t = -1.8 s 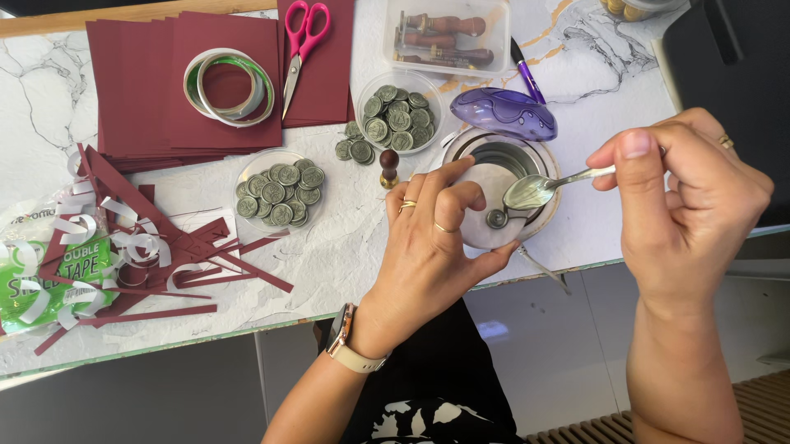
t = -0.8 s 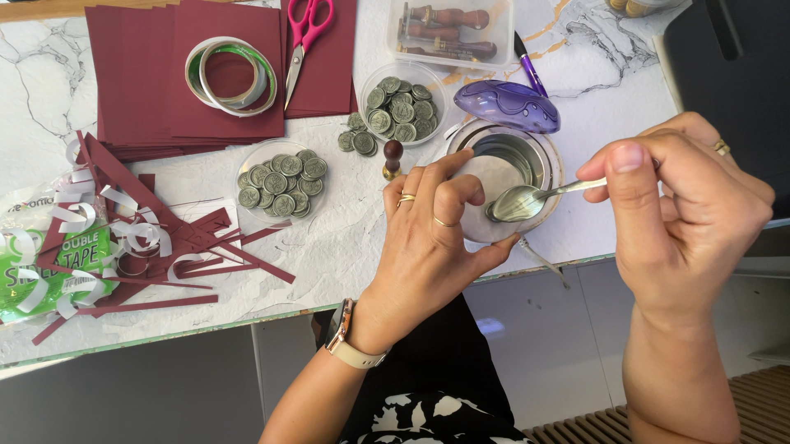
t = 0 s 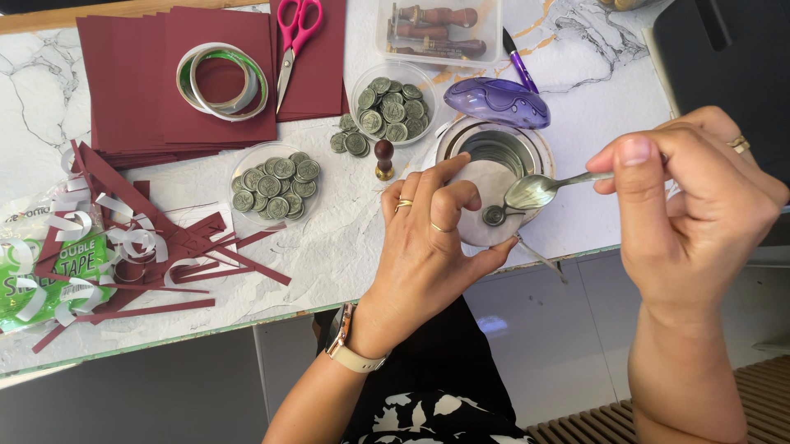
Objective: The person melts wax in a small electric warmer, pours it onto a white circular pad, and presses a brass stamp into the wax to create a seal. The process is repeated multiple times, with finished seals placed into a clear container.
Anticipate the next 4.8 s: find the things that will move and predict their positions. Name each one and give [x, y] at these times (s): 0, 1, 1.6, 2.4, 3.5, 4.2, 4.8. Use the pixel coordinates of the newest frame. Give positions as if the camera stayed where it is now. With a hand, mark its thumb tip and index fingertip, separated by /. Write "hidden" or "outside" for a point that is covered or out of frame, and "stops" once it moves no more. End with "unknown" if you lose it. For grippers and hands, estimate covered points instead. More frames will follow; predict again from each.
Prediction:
metal spoon with white handle: [555, 184] [551, 194] [529, 204] [527, 205] [514, 180] hidden hidden
white circular pad: [488, 202] [484, 205] [482, 207] [484, 208] [356, 222] [358, 211] [357, 208]
purple wax warmer lid: [496, 104] [496, 104] [496, 104] [496, 104] [494, 102] [506, 149] [487, 169]
left hand: [512, 240]/[467, 200] [508, 243]/[465, 205] [507, 242]/[466, 205] [508, 243]/[467, 206] [388, 246]/[327, 234] [386, 232]/[342, 215] [382, 229]/[346, 213]
right hand: [634, 129]/[599, 165] [620, 159]/[588, 184] [594, 184]/[565, 199] [588, 190]/[560, 201] [548, 113]/[542, 111] [528, 128]/[511, 111] [513, 151]/[486, 145]

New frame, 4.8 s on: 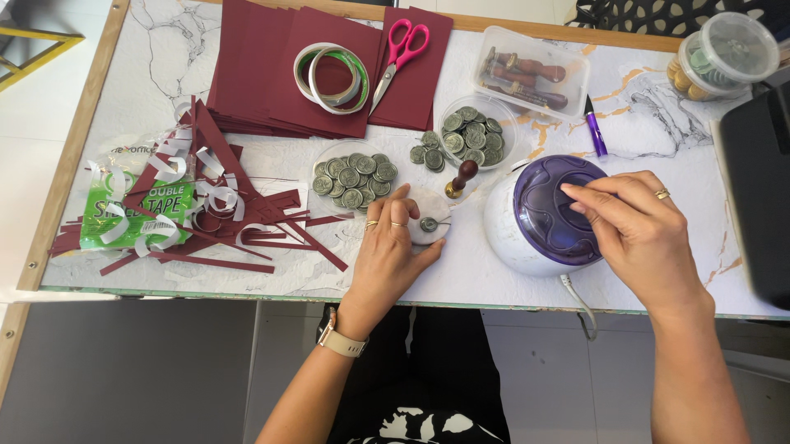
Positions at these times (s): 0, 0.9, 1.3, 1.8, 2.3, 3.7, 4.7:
brass stamp with wooden handle: [462, 179] [462, 179] [462, 179] [462, 179] [462, 179] [446, 219] [444, 220]
right hand: [589, 198]/[568, 186] [527, 244]/[543, 167] [530, 246]/[538, 178] [535, 246]/[535, 182] [531, 241]/[541, 176] [438, 212]/[431, 189] [433, 211]/[426, 191]

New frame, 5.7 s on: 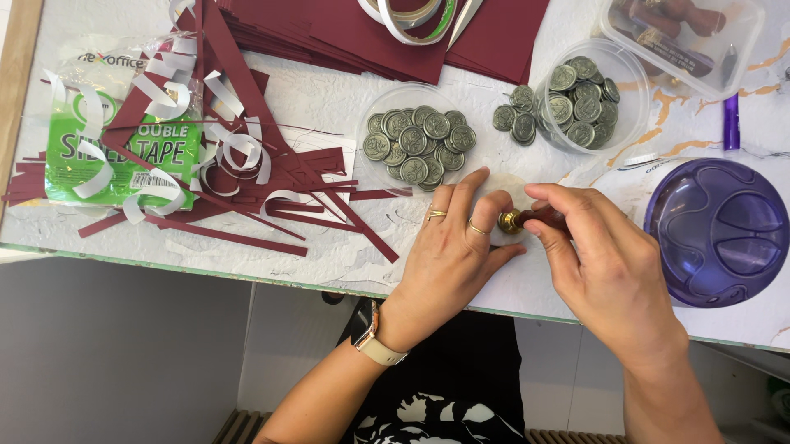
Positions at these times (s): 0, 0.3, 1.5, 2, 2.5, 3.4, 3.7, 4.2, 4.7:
white circular pad: [504, 208] [504, 208] [504, 208] [504, 208] [520, 221] [514, 225] [516, 226] [520, 224] [526, 221]
brass stamp with wooden handle: [532, 220] [533, 220] [531, 220] [533, 221] [533, 221] [532, 231] [536, 230] [544, 228] [597, 244]
left hand: [523, 246]/[504, 199] [524, 245]/[504, 199] [523, 243]/[505, 199] [526, 243]/[507, 206] [526, 259]/[525, 219] [510, 268]/[527, 210] [506, 271]/[528, 215] [512, 272]/[535, 213] [501, 277]/[480, 197]
right hand: [536, 220]/[533, 191] [534, 219]/[531, 193] [536, 222]/[531, 192] [549, 246]/[566, 176] [634, 266]/[629, 228] [546, 246]/[533, 228] [551, 246]/[544, 233] [564, 242]/[561, 231] [616, 275]/[626, 267]

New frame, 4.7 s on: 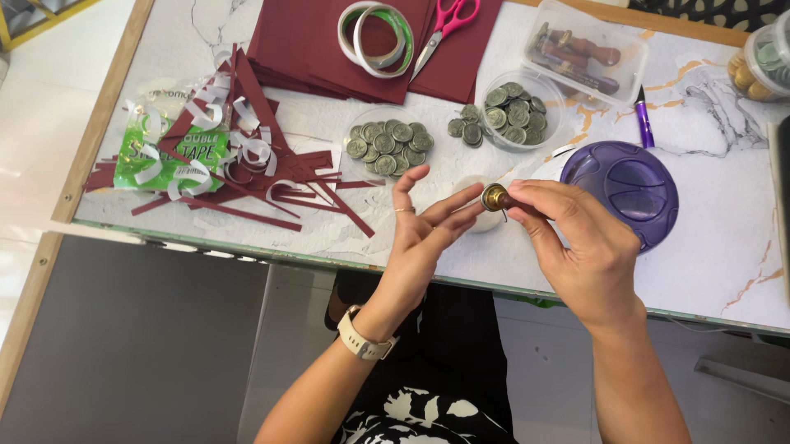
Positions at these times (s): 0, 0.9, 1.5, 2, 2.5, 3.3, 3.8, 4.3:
brass stamp with wooden handle: [518, 203] [521, 209] [518, 209] [528, 209] [505, 211] [523, 187] [514, 168] [516, 167]
gray-green wax seal: [492, 197] [490, 212] [484, 220] [491, 224] [480, 208] [493, 162] [502, 131] [506, 130]
left hand: [450, 237]/[427, 172] [471, 240]/[450, 174] [482, 238]/[448, 183] [484, 237]/[451, 189] [458, 150]/[468, 92] [480, 103]/[487, 71] [492, 101]/[497, 67] [498, 112]/[504, 72]
right hand: [511, 203]/[511, 191] [504, 212]/[519, 188] [498, 211]/[522, 179] [513, 209]/[542, 169] [500, 210]/[512, 185] [517, 181]/[540, 164] [508, 168]/[526, 175] [510, 170]/[523, 175]

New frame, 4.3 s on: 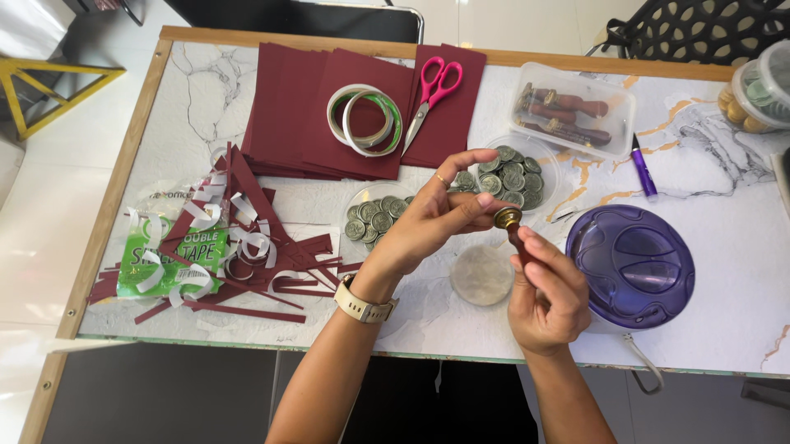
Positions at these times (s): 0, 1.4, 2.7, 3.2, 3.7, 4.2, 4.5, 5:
brass stamp with wooden handle: [520, 241] [513, 241] [506, 233] [509, 239] [508, 238] [510, 241] [507, 239] [552, 280]
gray-green wax seal: [505, 217] [497, 217] [485, 216] [488, 221] [487, 221] [489, 223] [485, 221] [467, 206]
left hand: [494, 201]/[496, 156] [496, 218]/[483, 152] [484, 207]/[483, 151] [483, 223]/[492, 153] [479, 216]/[489, 153] [489, 220]/[492, 149] [483, 215]/[482, 146] [457, 194]/[456, 146]
right hand: [514, 257]/[528, 265] [509, 261]/[512, 274] [514, 250]/[524, 263] [507, 252]/[524, 255] [504, 253]/[522, 257] [511, 256]/[524, 262] [514, 259]/[527, 265] [564, 306]/[578, 323]

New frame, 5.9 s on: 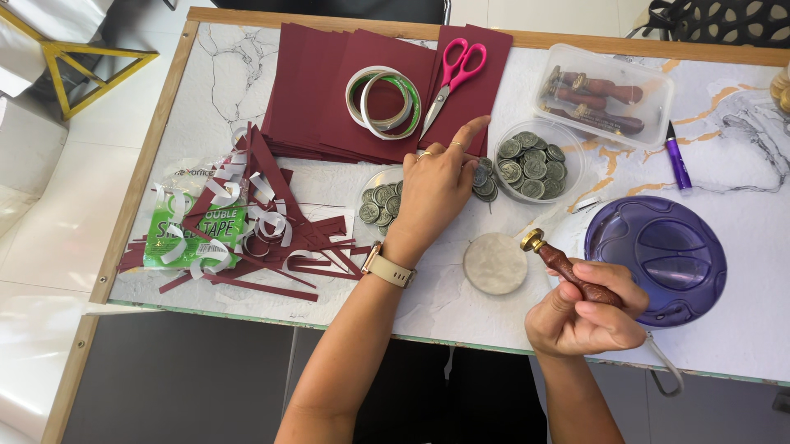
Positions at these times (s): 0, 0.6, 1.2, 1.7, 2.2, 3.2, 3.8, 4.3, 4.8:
brass stamp with wooden handle: [567, 268] [543, 232] [542, 219] [539, 222] [538, 223] [542, 215] [535, 211] [539, 210] [544, 207]
left hand: [467, 166]/[483, 117] [469, 177]/[503, 131] [466, 180]/[497, 134] [473, 182]/[492, 126] [473, 179]/[486, 121] [478, 179]/[489, 115] [502, 213]/[502, 144] [486, 175]/[491, 134] [483, 165]/[491, 133]
right hand: [575, 288]/[594, 307] [556, 234]/[567, 233] [548, 214]/[534, 206] [547, 213]/[536, 208] [548, 216]/[535, 208] [541, 214]/[541, 200] [537, 224]/[534, 197] [543, 219]/[542, 195] [611, 281]/[622, 199]

